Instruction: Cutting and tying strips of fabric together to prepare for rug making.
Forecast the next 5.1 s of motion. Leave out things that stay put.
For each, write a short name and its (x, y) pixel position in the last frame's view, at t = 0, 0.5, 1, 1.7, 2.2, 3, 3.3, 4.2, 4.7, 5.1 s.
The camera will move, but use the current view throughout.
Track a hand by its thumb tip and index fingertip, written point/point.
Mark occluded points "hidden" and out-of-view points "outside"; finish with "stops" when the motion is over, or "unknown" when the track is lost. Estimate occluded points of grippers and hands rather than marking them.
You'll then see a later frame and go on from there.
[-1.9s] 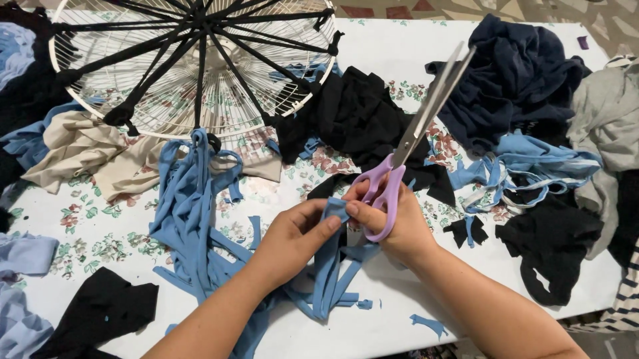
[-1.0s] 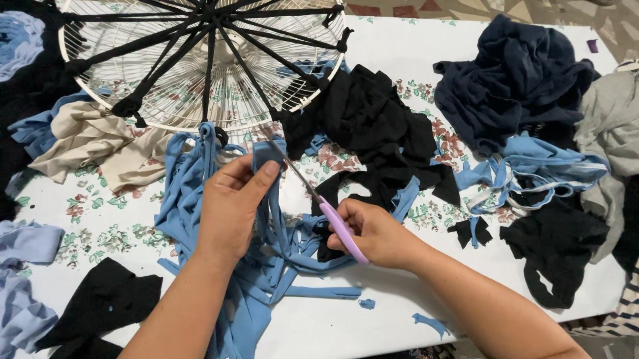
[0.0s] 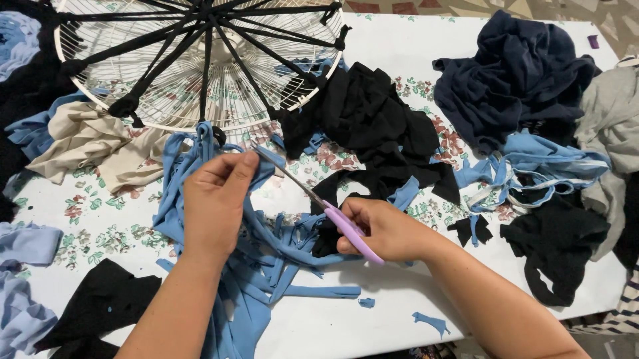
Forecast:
purple-handled scissors: (323, 204) (327, 200) (330, 201) (334, 201) (349, 163) (332, 186) (335, 190) (338, 196) stops
blue fabric strip: (280, 244) (281, 247) (284, 249) (287, 249) (290, 250) stops
left hand: (249, 158)/(256, 160) (262, 163)/(260, 152) (267, 169)/(248, 151) (274, 183)/(249, 147) (292, 185)/(267, 159) (275, 179)/(246, 151) (275, 184)/(241, 147) (278, 184)/(228, 107) (280, 194)/(231, 111) (282, 193)/(226, 106)
right hand: (337, 249)/(345, 233) (340, 240)/(345, 228) (344, 240)/(355, 228) (352, 240)/(367, 226) (346, 210)/(354, 201) (347, 231)/(348, 191) (352, 229)/(356, 195) (356, 229)/(364, 214) (349, 232)/(359, 202) (354, 220)/(365, 215)

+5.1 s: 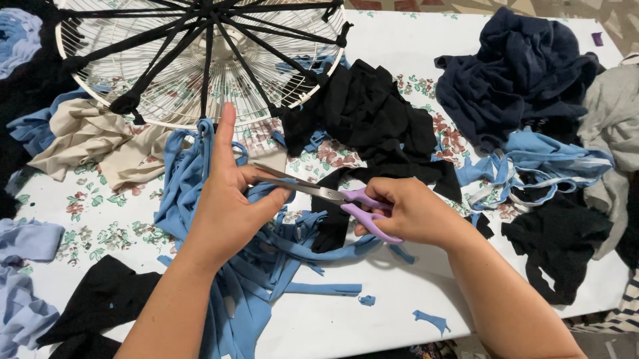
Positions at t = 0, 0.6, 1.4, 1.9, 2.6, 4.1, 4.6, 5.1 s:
purple-handled scissors: (337, 196) (358, 161) (371, 157) (384, 151) (370, 174) (325, 188) stops
blue fabric strip: (295, 250) (304, 249) (326, 247) (321, 251) (326, 252) (300, 247) stops
left hand: (283, 192)/(227, 105) (310, 195)/(269, 139) (330, 213)/(317, 172) (325, 205)/(296, 153) (330, 208)/(309, 179) (287, 181)/(256, 172) (285, 176)/(255, 174) (285, 174)/(256, 167)
right hand: (356, 219)/(367, 215) (344, 212)/(342, 193) (345, 212)/(350, 200) (351, 207)/(352, 188) (342, 212)/(356, 195) (323, 236)/(342, 194) (322, 234)/(347, 207) (329, 221)/(342, 198)

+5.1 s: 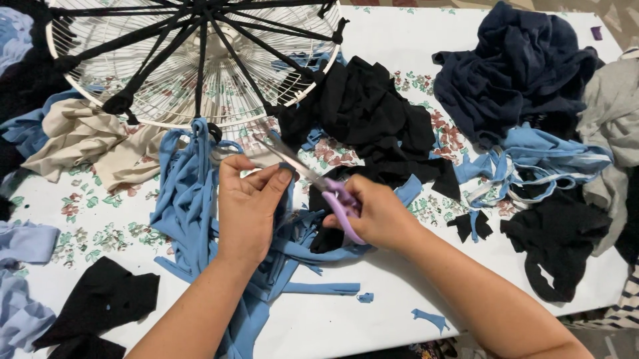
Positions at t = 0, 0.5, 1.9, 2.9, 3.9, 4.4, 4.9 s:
purple-handled scissors: (324, 185) (383, 115) stops
blue fabric strip: (298, 249) (313, 244) (323, 217) (325, 226) (345, 220) (340, 221) (346, 224)
left hand: (284, 173)/(255, 167) (298, 182)/(274, 167) (298, 180)/(300, 179) (330, 203)/(332, 200) (334, 210)/(336, 202) (327, 206)/(327, 200) (329, 211)/(328, 205)
right hand: (328, 220)/(342, 197) (423, 128)/(435, 129) (370, 171)/(369, 169) (343, 212)/(345, 204) (362, 184)/(346, 178) (343, 215)/(345, 209) (350, 213)/(347, 205)

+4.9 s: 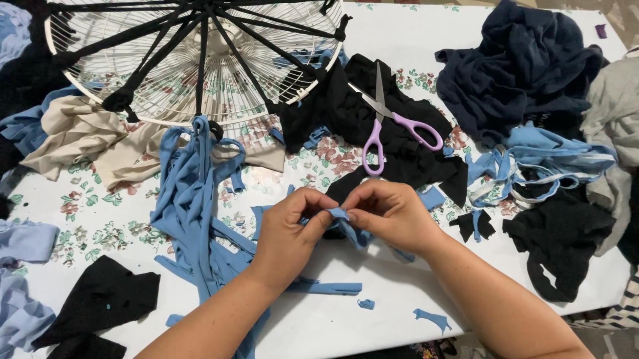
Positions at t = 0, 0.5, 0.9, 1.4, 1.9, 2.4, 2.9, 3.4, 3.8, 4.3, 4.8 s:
blue fabric strip: (347, 226) (359, 209) (344, 222) (296, 174) (311, 174) (305, 214) (269, 216) (305, 187) (322, 148) (356, 206) (357, 237)
blue fabric strip: hidden hidden hidden (302, 199) (336, 233) (394, 295) (373, 266) (381, 275) (307, 257) (362, 286) (362, 286)
left hand: (330, 213)/(329, 207) (340, 220)/(340, 215) (335, 214)/(338, 210) (164, 147)/(177, 148) (141, 138)/(142, 133) (307, 201)/(308, 192) (232, 157)/(236, 155) (242, 158)/(248, 159) (167, 137)/(179, 141) (334, 238)/(338, 229) (343, 241)/(354, 234)
right hand: (351, 214)/(348, 207) (388, 164)/(387, 171) (360, 196)/(357, 190) (405, 173)/(396, 168) (473, 117)/(469, 117) (322, 239)/(316, 207) (360, 195)/(353, 185) (377, 185)/(362, 178) (487, 153)/(489, 150) (366, 198)/(353, 187) (363, 219)/(361, 217)

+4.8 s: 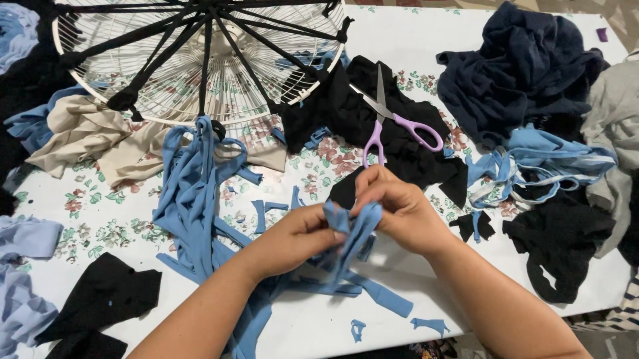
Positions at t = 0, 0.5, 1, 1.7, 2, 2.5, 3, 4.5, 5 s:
blue fabric strip: (354, 234) (353, 202) (336, 223) (337, 217) (338, 219) (334, 219) (340, 218) (335, 223) (332, 223)
left hand: (341, 238)/(351, 231) (310, 185)/(297, 197) (320, 194)/(322, 191) (330, 207)/(331, 201) (332, 204)/(336, 196) (324, 198)/(326, 193) (334, 208)/(341, 198) (326, 204)/(331, 197) (324, 203)/(325, 195)
right hand: (360, 216)/(358, 214) (440, 146)/(406, 153) (378, 174)/(349, 178) (345, 210)/(343, 202) (346, 203)/(343, 188) (352, 200)/(352, 192) (343, 208)/(339, 195) (336, 220)/(339, 210) (343, 224)/(337, 216)

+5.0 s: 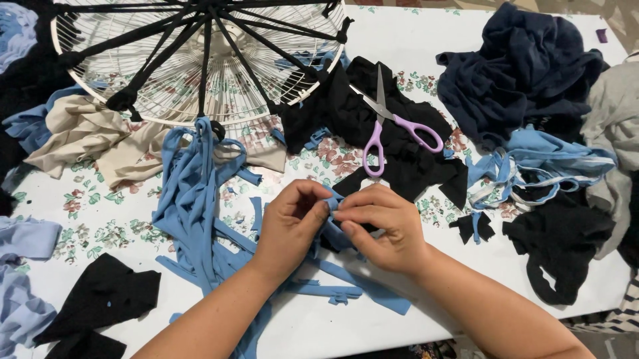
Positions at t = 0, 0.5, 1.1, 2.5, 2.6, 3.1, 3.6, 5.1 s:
blue fabric strip: (333, 224) (337, 227) (332, 220) (333, 220) (333, 220) (340, 222) (338, 222) (339, 200)
left hand: (326, 204)/(327, 196) (329, 208)/(332, 195) (328, 199)/(331, 182) (337, 210)/(338, 201) (334, 207)/(336, 201) (328, 203)/(333, 197) (328, 205)/(326, 199) (325, 196)/(322, 195)
right hand: (345, 225)/(339, 217) (341, 218)/(342, 204) (351, 195)/(346, 185) (347, 201)/(349, 195) (346, 202)/(349, 197) (347, 202)/(347, 199) (350, 203)/(346, 208) (369, 175)/(367, 174)

